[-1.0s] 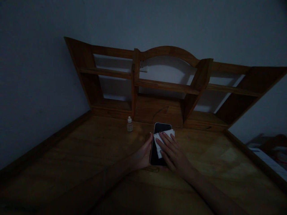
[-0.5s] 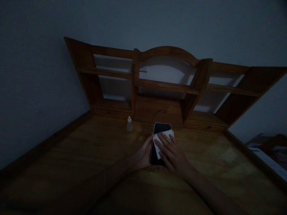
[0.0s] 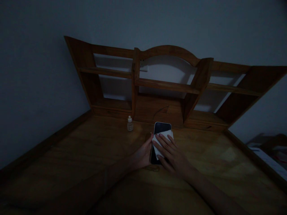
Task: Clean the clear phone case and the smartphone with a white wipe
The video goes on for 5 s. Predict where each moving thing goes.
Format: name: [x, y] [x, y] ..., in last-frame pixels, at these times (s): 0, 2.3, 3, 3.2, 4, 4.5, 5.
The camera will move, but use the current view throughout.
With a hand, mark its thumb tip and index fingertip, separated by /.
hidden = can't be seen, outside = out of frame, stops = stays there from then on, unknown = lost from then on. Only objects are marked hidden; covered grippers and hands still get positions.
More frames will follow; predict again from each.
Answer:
white wipe: [162, 143] [168, 133] [155, 149] [157, 154] [165, 154] [180, 128] [166, 138]
right hand: [160, 156]/[154, 142] [172, 146]/[166, 136] [161, 159]/[153, 157] [162, 160]/[157, 162] [171, 154]/[165, 159] [186, 138]/[183, 127] [165, 151]/[162, 136]

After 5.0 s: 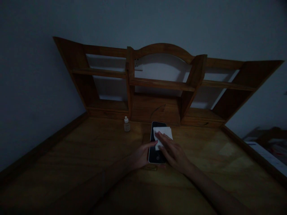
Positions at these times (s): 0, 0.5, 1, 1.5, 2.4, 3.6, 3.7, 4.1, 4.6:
white wipe: [163, 137] [158, 142] [158, 141] [162, 137] [168, 129] [171, 129] [171, 129] [177, 127] [170, 128]
right hand: [162, 150]/[159, 135] [160, 160]/[157, 138] [159, 156]/[151, 144] [164, 148]/[155, 141] [171, 140]/[168, 127] [176, 139]/[171, 129] [177, 139]/[172, 129] [182, 133]/[178, 126] [176, 139]/[172, 128]

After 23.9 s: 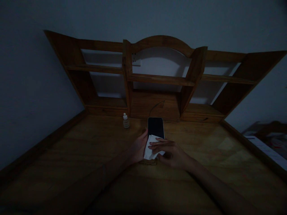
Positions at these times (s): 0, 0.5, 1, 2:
white wipe: [153, 148] [158, 153] [161, 152] [163, 129]
right hand: [159, 156]/[152, 155] [163, 156]/[158, 157] [166, 155]/[162, 157] [170, 137]/[163, 133]

